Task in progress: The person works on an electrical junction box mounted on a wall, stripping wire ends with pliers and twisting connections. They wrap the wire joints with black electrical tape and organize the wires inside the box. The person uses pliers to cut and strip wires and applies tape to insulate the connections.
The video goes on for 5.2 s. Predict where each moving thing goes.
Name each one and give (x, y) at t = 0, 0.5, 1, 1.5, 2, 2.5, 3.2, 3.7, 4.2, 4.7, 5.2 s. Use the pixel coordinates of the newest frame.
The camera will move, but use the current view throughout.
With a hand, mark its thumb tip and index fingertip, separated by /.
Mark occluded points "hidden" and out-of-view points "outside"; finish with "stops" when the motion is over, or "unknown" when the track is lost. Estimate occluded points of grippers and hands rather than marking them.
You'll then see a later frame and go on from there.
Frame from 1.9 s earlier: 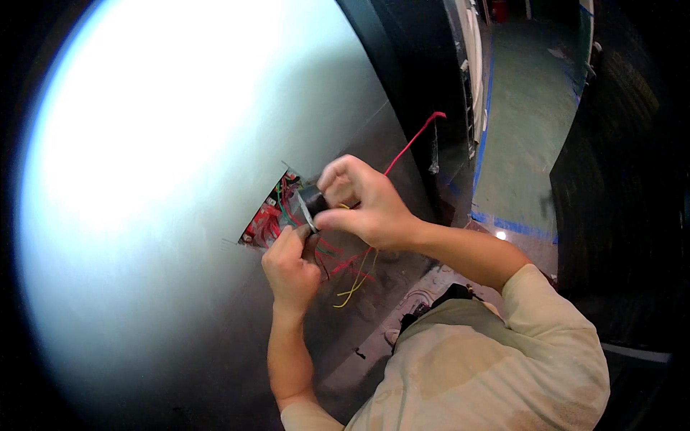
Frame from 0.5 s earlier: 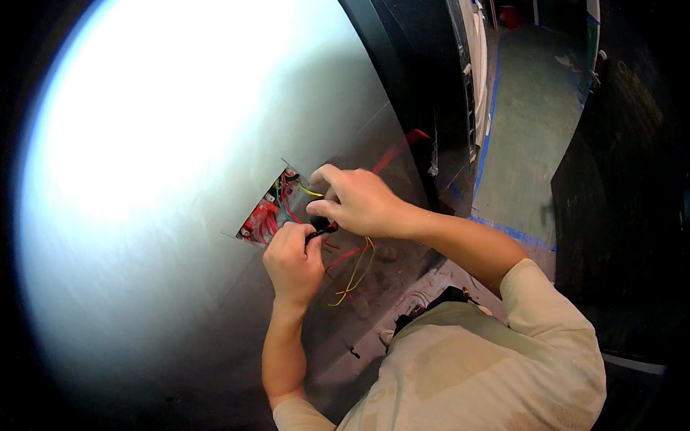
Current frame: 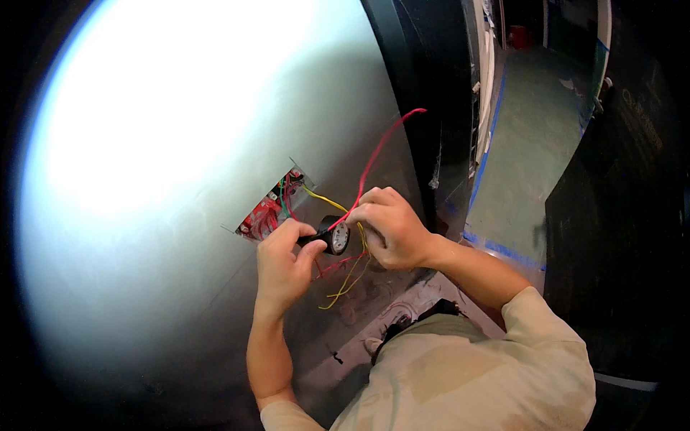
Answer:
black electrical tape roll: (335, 236) (321, 239) (323, 212) (385, 238) (359, 326) hidden hidden hidden hidden hidden hidden
red wire bundle with black taped splice: (314, 237) (306, 235) (313, 237) (298, 249) (325, 255) (321, 268) (288, 276) (295, 292) (239, 254) (222, 247) (218, 252)
loose red wire: hidden hidden hidden hidden (288, 253) (288, 253) (288, 253) (288, 253) (288, 253) (271, 252) (271, 249)
left hand: (316, 242)/(310, 236) (311, 235)/(310, 232) (336, 243)/(314, 242) (299, 243)/(291, 251) (347, 325)/(349, 316) (385, 369)/(384, 359) (376, 359)/(372, 357) (299, 321)/(306, 299) (231, 271)/(243, 256) (196, 294)/(211, 270) (198, 294)/(205, 268)
right hand: (366, 226)/(356, 224) (337, 254)/(336, 224) (325, 235)/(330, 218) (383, 251)/(386, 241) (370, 341)/(367, 331) (331, 279)/(324, 264) (317, 304)/(293, 275) (336, 350)/(310, 311) (342, 287)/(317, 277) (277, 273)/(278, 252) (276, 250)/(274, 250)

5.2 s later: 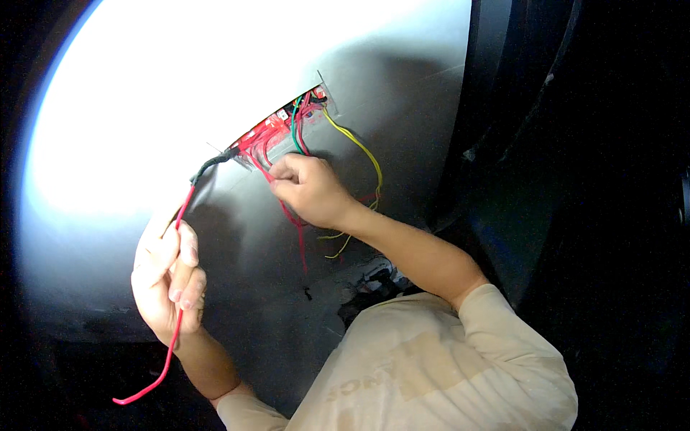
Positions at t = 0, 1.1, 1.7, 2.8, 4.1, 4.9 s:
red wire bundle with black taped splice: (206, 166) (246, 206) (233, 202) (255, 181) (255, 158) (260, 151)
loose red wire: (267, 176) (306, 177) (297, 181) (307, 216) (289, 119) (292, 119)
left hand: (161, 227)/(179, 191) (244, 247)/(243, 243) (246, 252)/(257, 249) (290, 213)/(286, 189) (258, 169)/(258, 170) (261, 173)/(261, 164)
right hand: (272, 179)/(271, 177) (380, 256)/(381, 265) (305, 211)/(297, 201) (341, 207)/(341, 199) (300, 144)/(302, 126) (304, 126)/(306, 124)

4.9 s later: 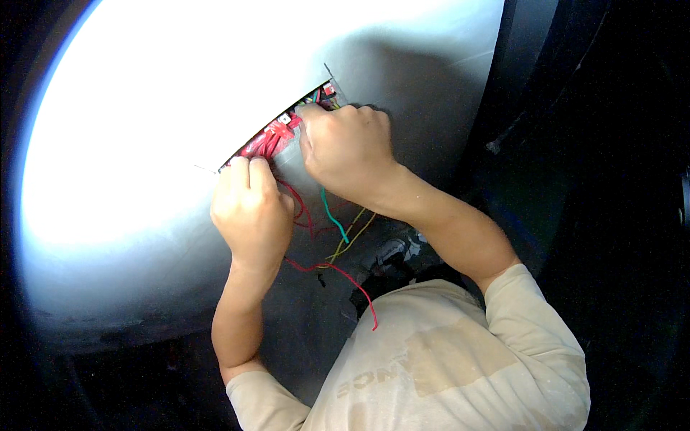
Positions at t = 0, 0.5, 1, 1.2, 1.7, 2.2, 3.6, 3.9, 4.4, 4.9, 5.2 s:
red wire bundle with black taped splice: (260, 154) (259, 148) (255, 185) (250, 175) (250, 176) (247, 165) (255, 204) (242, 183) (252, 181) (262, 177) (253, 173)
loose red wire: (294, 121) (296, 120) (325, 107) (328, 108) (332, 116) (363, 104) (372, 150) (338, 174) (350, 145) (381, 149) (381, 149)
left hand: (265, 187)/(264, 179) (266, 177)/(263, 172) (266, 209)/(254, 186) (252, 204)/(250, 179) (297, 196)/(278, 174) (258, 190)/(255, 152) (262, 201)/(254, 178) (249, 187)/(234, 157) (252, 195)/(238, 169) (267, 192)/(248, 162) (263, 213)/(259, 173)
right hand: (309, 129)/(311, 125) (301, 124)/(311, 127) (343, 108)/(359, 102) (348, 105)/(363, 101) (353, 119)/(365, 115) (398, 96)/(411, 103) (440, 166)/(426, 153) (430, 176)/(414, 144) (398, 163)/(407, 163) (289, 194)/(272, 160) (280, 173)/(257, 164)

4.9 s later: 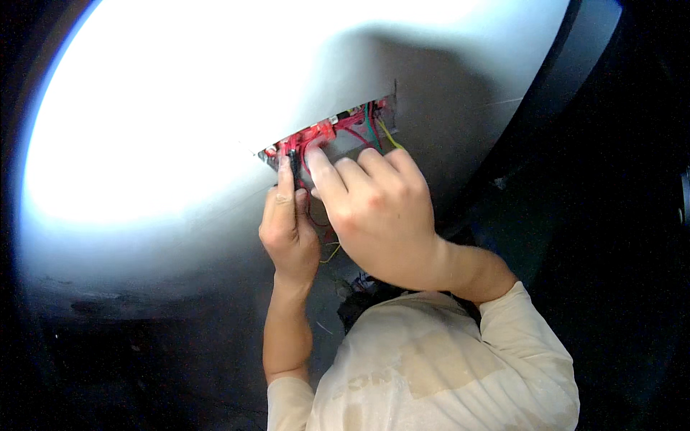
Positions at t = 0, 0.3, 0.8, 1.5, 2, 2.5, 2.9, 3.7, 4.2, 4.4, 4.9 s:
red wire bundle with black taped splice: (296, 172) (291, 178) (285, 164) (287, 146) (292, 142) (298, 156) (306, 131) (306, 119) (306, 130) (305, 133) (302, 133)
left hand: (298, 188)/(286, 155) (287, 210)/(295, 168) (280, 197)/(271, 172) (293, 180)/(290, 146) (291, 167)/(285, 146) (307, 176)/(309, 180) (315, 151)/(310, 138) (312, 138)/(315, 136) (319, 164)/(309, 128) (318, 153)/(308, 113) (315, 164)/(302, 131)
right hand: (334, 189)/(321, 154) (321, 169)/(300, 157) (310, 148)/(323, 142) (319, 144)/(309, 128) (325, 144)/(319, 134) (319, 146)/(333, 150) (317, 125)/(323, 118) (320, 123)/(318, 103) (322, 145)/(320, 115) (336, 141)/(335, 116) (338, 154)/(327, 133)

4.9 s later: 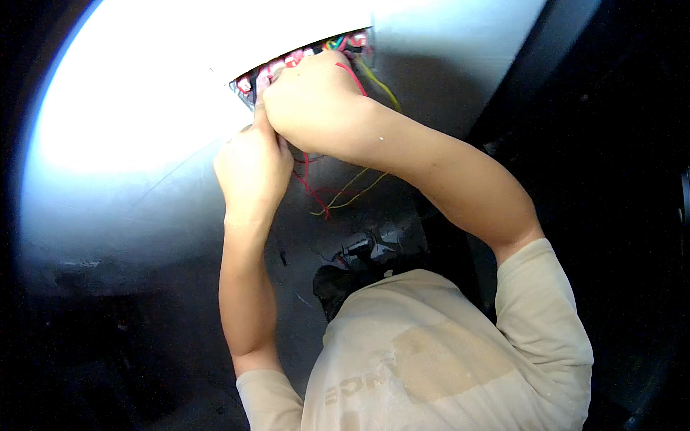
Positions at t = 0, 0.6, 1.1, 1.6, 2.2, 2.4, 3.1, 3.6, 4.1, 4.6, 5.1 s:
red wire bundle with black taped splice: (253, 88) (263, 108) (261, 120) (261, 120) (261, 120) (261, 120) (263, 164) (276, 177) (265, 163) (275, 169) (261, 165)
yellow and black pliers: hidden hidden hidden (449, 262) (426, 178) (474, 182) (386, 181) (303, 163) (291, 130) (295, 119) (276, 107)
left hand: (275, 131)/(259, 96) (269, 115)/(271, 131) (275, 268)/(268, 265) (314, 281)/(312, 282) (451, 236)/(426, 211) (490, 250)/(461, 218) (249, 113)/(261, 68) (233, 115)/(250, 64) (229, 128)/(253, 63) (246, 121)/(259, 66) (225, 127)/(255, 51)
right hand: (300, 116)/(288, 94) (414, 269)/(418, 257) (450, 293)/(440, 288) (447, 268)/(443, 259) (478, 187)/(495, 142) (458, 223)/(446, 223) (436, 304)/(418, 305) (364, 241)/(355, 228) (365, 216)/(347, 208) (352, 192)/(359, 188) (337, 202)/(360, 192)

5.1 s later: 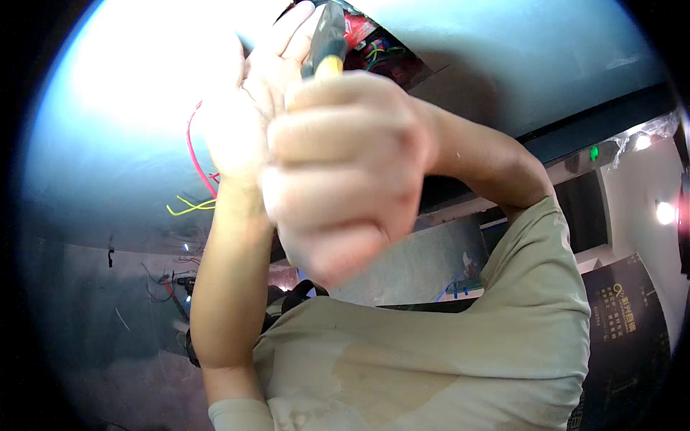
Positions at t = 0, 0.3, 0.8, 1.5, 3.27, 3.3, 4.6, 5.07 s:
red wire bundle with black taped splice: (193, 116) (198, 110) (217, 97) (189, 104) (267, 78) stops
yellow and black pliers: (325, 67) (325, 67) (379, 133) (341, 81) (410, 167) (409, 161) (401, 140) (421, 83)
left hand: (212, 32)/(326, 2) (232, 33)/outside (309, 16)/(334, 33) (252, 16)/(320, 3) (381, 70)/(385, 61) (380, 64)/(386, 57) (381, 41)/(390, 51) (355, 45)/(362, 55)
right hand: (285, 248)/(337, 258) (295, 187)/(331, 195) (326, 216)/(388, 282) (313, 163)/(353, 197) (370, 239)/(410, 262) (377, 246)/(409, 263) (355, 243)/(405, 247) (351, 133)/(415, 200)

